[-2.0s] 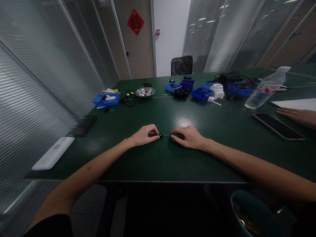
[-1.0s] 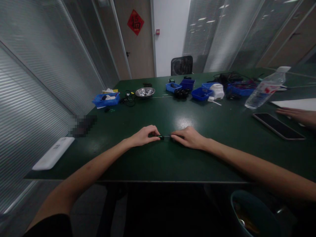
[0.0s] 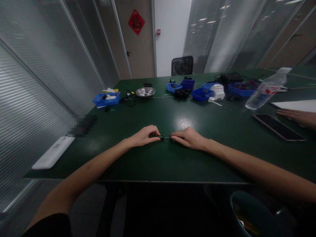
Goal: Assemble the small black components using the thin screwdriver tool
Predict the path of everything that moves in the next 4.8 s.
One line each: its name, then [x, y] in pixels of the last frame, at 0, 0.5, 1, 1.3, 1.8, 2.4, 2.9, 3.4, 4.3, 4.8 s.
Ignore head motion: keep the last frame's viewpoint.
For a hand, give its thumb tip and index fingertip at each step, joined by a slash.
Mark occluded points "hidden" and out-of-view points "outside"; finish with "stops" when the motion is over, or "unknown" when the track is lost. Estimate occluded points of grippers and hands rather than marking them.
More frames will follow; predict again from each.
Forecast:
small black plastic component: [159, 137] [159, 137] [160, 137] [161, 138] [161, 138] [159, 137] [150, 133] [151, 133] [136, 121] [109, 115]
tiny green circuit board: [160, 137] [161, 137] [162, 138] [162, 138] [162, 138] [158, 140] [154, 141] [154, 141] hidden hidden
left hand: [160, 140]/[159, 138] [160, 140]/[160, 138] [162, 141]/[162, 139] [163, 142]/[163, 140] [163, 142]/[163, 139] [163, 142]/[163, 140] [152, 135]/[155, 133] [148, 137]/[156, 130] [137, 123]/[140, 120] [112, 116]/[113, 115]
right hand: [173, 139]/[171, 139] [173, 139]/[170, 138] [171, 142]/[169, 138] [171, 142]/[168, 139] [169, 142]/[168, 139] [171, 141]/[168, 138] [171, 136]/[170, 132] stops

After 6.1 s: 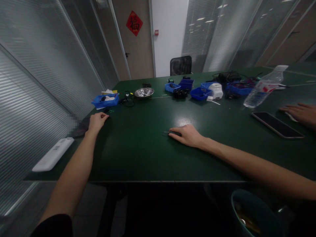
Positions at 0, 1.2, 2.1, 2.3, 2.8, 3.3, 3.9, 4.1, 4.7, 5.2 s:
small black plastic component: [106, 117] [108, 117] [159, 138] stops
tiny green circuit board: hidden hidden [160, 138] [159, 138] [159, 137] [160, 138] [161, 138] [162, 139] [159, 136] [155, 128]
left hand: [108, 116]/[107, 116] [110, 115]/[109, 117] [161, 141]/[161, 138] [161, 142]/[161, 139] [161, 142]/[161, 139] [161, 142]/[161, 139] [163, 143]/[163, 140] [164, 143]/[164, 141] [164, 143]/[164, 139] [152, 142]/[152, 120]
right hand: [171, 135]/[169, 132] [171, 135]/[169, 131] [171, 140]/[167, 137] [171, 141]/[168, 138] [172, 140]/[169, 138] [171, 141]/[167, 138] [171, 142]/[167, 139] [170, 143]/[167, 140] [169, 139]/[167, 135] [173, 129]/[174, 126]

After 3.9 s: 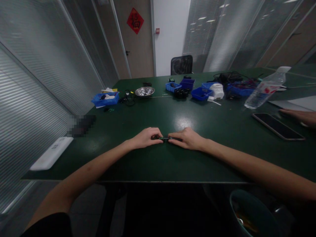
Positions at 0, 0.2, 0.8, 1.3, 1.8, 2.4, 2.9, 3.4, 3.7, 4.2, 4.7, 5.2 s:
thin black-handled screwdriver: [173, 138] [173, 139] [173, 136] [178, 128] [181, 126] stops
small black plastic component: [160, 139] [162, 139] [161, 138] [161, 139] [161, 139] [161, 137] [128, 118] [104, 117] stops
tiny green circuit board: [161, 138] [163, 139] [160, 136] [155, 128] [155, 128] hidden hidden hidden hidden hidden hidden hidden
left hand: [163, 143]/[163, 140] [164, 143]/[164, 141] [164, 143]/[164, 139] [153, 142]/[152, 119] [150, 138]/[152, 121] [161, 140]/[165, 137] [130, 121]/[131, 119] [107, 119]/[106, 116] [105, 119]/[104, 117] [103, 115]/[102, 114] [106, 114]/[106, 112] [104, 114]/[105, 114]
right hand: [171, 142]/[168, 139] [171, 143]/[167, 140] [170, 139]/[167, 135] [174, 129]/[174, 126] [178, 126]/[177, 124] stops

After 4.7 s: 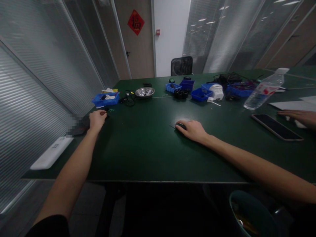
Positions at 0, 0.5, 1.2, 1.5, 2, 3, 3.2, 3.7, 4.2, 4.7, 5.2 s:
thin black-handled screwdriver: [180, 126] [180, 126] [180, 126] [180, 126] [180, 126] [180, 126] [180, 126] [180, 126] [180, 126] [177, 134] [175, 139]
small black plastic component: [106, 117] [106, 117] [107, 117] [107, 117] [107, 117] [107, 117] [107, 116] [108, 116] [146, 126] [159, 140] [158, 140]
tiny green circuit board: hidden hidden hidden hidden hidden hidden hidden hidden [148, 126] [159, 139] [160, 140]
left hand: [106, 114]/[106, 112] [104, 114]/[105, 114] [105, 116]/[105, 115] [106, 116]/[107, 115] [107, 116]/[107, 115] [108, 116]/[107, 115] [110, 116]/[108, 114] [113, 116]/[111, 115] [147, 129]/[150, 120] [158, 144]/[161, 136] [159, 143]/[158, 141]
right hand: [177, 127]/[177, 124] [177, 127]/[177, 124] [177, 127]/[177, 124] [177, 127]/[177, 124] [177, 127]/[177, 124] [177, 127]/[177, 124] [177, 127]/[177, 124] [177, 127]/[177, 124] [177, 127]/[176, 125] [174, 138]/[171, 134] [173, 143]/[169, 139]

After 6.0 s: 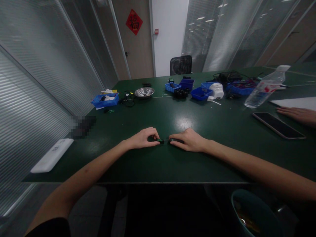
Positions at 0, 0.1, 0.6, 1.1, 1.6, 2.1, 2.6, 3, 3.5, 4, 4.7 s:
tiny green circuit board: [160, 140] [160, 140] [161, 140] [161, 140] [162, 139] [162, 139] [162, 140] [163, 139] [163, 138] [109, 113] [109, 113]
left hand: [159, 144]/[159, 141] [160, 144]/[159, 141] [160, 144]/[159, 141] [160, 144]/[159, 142] [161, 144]/[159, 142] [162, 144]/[160, 142] [162, 144]/[160, 142] [162, 144]/[160, 142] [162, 145]/[158, 142] [162, 147]/[161, 145] [161, 149]/[165, 146]
right hand: [172, 144]/[169, 140] [173, 144]/[169, 140] [172, 144]/[168, 140] [170, 145]/[167, 140] [169, 145]/[166, 141] [168, 145]/[166, 141] [168, 144]/[166, 141] [169, 144]/[166, 140] [170, 141]/[167, 137] [170, 137]/[169, 134] [171, 135]/[170, 131]

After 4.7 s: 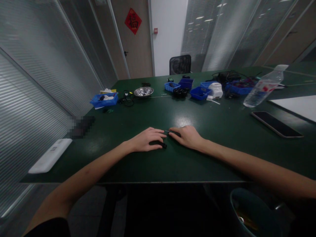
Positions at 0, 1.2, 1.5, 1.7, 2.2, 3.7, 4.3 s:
small black plastic component: [162, 145] [110, 116] stops
left hand: [161, 148]/[164, 146] [104, 119]/[105, 114] [104, 118]/[104, 115] [105, 120]/[106, 119] [106, 118]/[106, 116] [111, 114]/[112, 113] [112, 115]/[112, 114]

